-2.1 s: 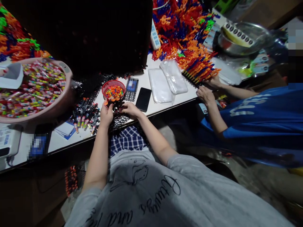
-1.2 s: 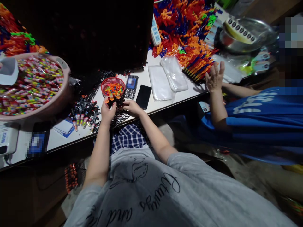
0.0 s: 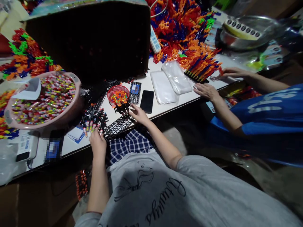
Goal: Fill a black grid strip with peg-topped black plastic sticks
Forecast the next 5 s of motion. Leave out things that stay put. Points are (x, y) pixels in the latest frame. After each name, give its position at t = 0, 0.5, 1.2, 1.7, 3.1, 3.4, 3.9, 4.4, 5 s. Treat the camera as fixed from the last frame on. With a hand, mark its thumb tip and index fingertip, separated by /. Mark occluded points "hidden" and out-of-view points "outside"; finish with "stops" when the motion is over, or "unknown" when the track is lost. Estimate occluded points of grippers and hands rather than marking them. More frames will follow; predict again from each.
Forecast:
black plastic grid strip: (118, 127) (122, 123) (124, 122) (124, 122) (124, 121) (125, 121) (124, 124) (120, 124) (120, 126)
black stick with orange peg: (98, 121) (101, 118) (109, 110) (103, 113) (112, 110) (113, 110) (117, 111) (115, 109) (114, 111)
left hand: (101, 134)/(100, 127) (110, 126)/(108, 122) (117, 116)/(116, 116) (108, 113)/(110, 115) (120, 115)/(119, 117) (121, 115)/(119, 117) (122, 117)/(121, 117) (117, 116)/(111, 104) (118, 110)/(112, 109)
right hand: (131, 113)/(130, 105) (125, 135)/(120, 134) (134, 122)/(130, 121) (135, 121)/(131, 121) (136, 122)/(131, 122) (135, 121)/(131, 121) (134, 118)/(130, 116) (123, 111)/(128, 94) (125, 121)/(128, 109)

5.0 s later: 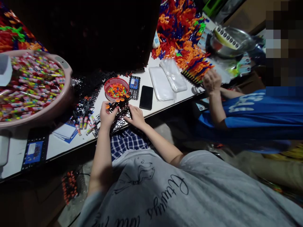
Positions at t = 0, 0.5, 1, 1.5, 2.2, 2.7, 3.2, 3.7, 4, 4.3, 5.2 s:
black stick with orange peg: (114, 106) (113, 109) (112, 109) (113, 109) (118, 105) (115, 110) (101, 116) (84, 118) (93, 122) (99, 120) (99, 113)
black stick with orange peg: hidden hidden hidden hidden hidden hidden hidden (81, 117) (89, 122) (95, 120) (102, 113)
left hand: (119, 106)/(112, 104) (119, 106)/(111, 110) (117, 107)/(112, 107) (119, 108)/(110, 103) (116, 102)/(115, 93) (108, 105)/(107, 95) (105, 120)/(103, 114) (86, 121)/(81, 115) (96, 126)/(91, 118) (104, 125)/(95, 116) (105, 109)/(98, 110)
right hand: (123, 117)/(127, 105) (123, 117)/(127, 105) (117, 115)/(117, 113) (114, 115)/(116, 115) (114, 114)/(116, 115) (113, 116)/(115, 115) (116, 113)/(118, 113) (115, 132)/(112, 127) (110, 134)/(109, 131) (112, 129)/(111, 127) (113, 117)/(115, 116)

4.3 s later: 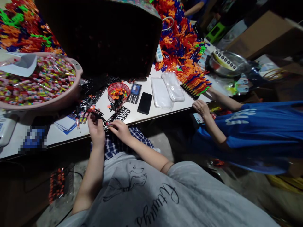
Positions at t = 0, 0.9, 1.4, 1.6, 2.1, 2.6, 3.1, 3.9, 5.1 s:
black stick with orange peg: (98, 115) (100, 109) (107, 106) (107, 106) (107, 106) (113, 107) (118, 101) hidden (112, 101)
black stick with orange peg: (94, 113) (102, 110) (108, 109) (108, 109) (108, 110) (97, 109) (93, 100) (89, 107) (106, 119)
left hand: (101, 119)/(95, 111) (105, 107)/(99, 107) (109, 109)/(105, 109) (111, 113)/(109, 110) (114, 113)/(111, 115) (110, 112)/(107, 114) (115, 106)/(106, 107) (110, 103)/(103, 106) (110, 121)/(108, 121)
right hand: (109, 126)/(108, 124) (112, 116)/(114, 115) (114, 115)/(115, 116) (114, 115)/(116, 116) (117, 116)/(115, 115) (117, 115)/(116, 113) (120, 112)/(117, 110) (114, 99)/(111, 99) (109, 127)/(106, 123)

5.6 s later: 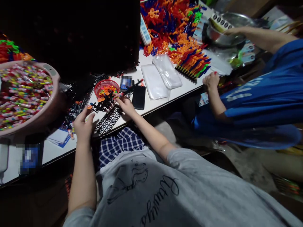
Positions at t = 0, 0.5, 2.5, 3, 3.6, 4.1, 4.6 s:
black stick with orange peg: (129, 89) (135, 91) (109, 114) (97, 112) (89, 111) (88, 113) (97, 110)
left hand: (94, 113)/(90, 107) (96, 106)/(94, 106) (104, 113)/(102, 113) (102, 114)/(105, 111) (105, 113)/(107, 112) (104, 113)/(107, 111) (104, 120)/(103, 111)
right hand: (115, 98)/(113, 99) (112, 100)/(109, 101) (110, 113)/(109, 114) (112, 113)/(111, 113) (111, 114)/(111, 110) (113, 114)/(111, 111) (115, 120)/(115, 116)

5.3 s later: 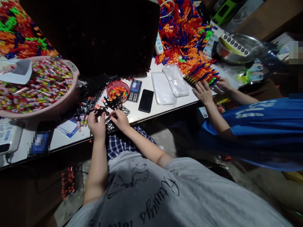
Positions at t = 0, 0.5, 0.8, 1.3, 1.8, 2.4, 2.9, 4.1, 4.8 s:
black stick with orange peg: (100, 112) (102, 112) (103, 110) (89, 108) (97, 103) (102, 101) (106, 102) (109, 104) (111, 106)
left hand: (103, 112)/(99, 112) (103, 110)/(98, 110) (110, 112)/(109, 110) (100, 110)/(99, 109) (107, 109)/(102, 110) (109, 109)/(105, 108) (110, 110)/(107, 109) (112, 111)/(109, 110) (112, 112)/(113, 111)

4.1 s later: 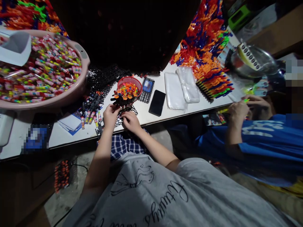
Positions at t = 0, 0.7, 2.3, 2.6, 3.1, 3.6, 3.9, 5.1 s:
black plastic grid strip: (120, 119) (121, 118) (121, 126) (118, 119) stops
black stick with orange peg: (117, 101) (118, 103) (121, 107) (117, 102) (117, 99) (113, 102) (113, 105) (108, 103)
left hand: (121, 109)/(117, 107) (120, 110)/(121, 109) (120, 113)/(122, 107) (120, 108)/(116, 96) (119, 103)/(115, 96) (118, 101)/(114, 102) (118, 101)/(114, 104) (118, 105)/(110, 105)
right hand: (124, 118)/(119, 119) (123, 118)/(120, 119) (121, 122)/(118, 123) (121, 117)/(118, 118) (121, 117)/(118, 117) (122, 116)/(118, 116) (121, 116)/(117, 116) (116, 107)/(112, 106)

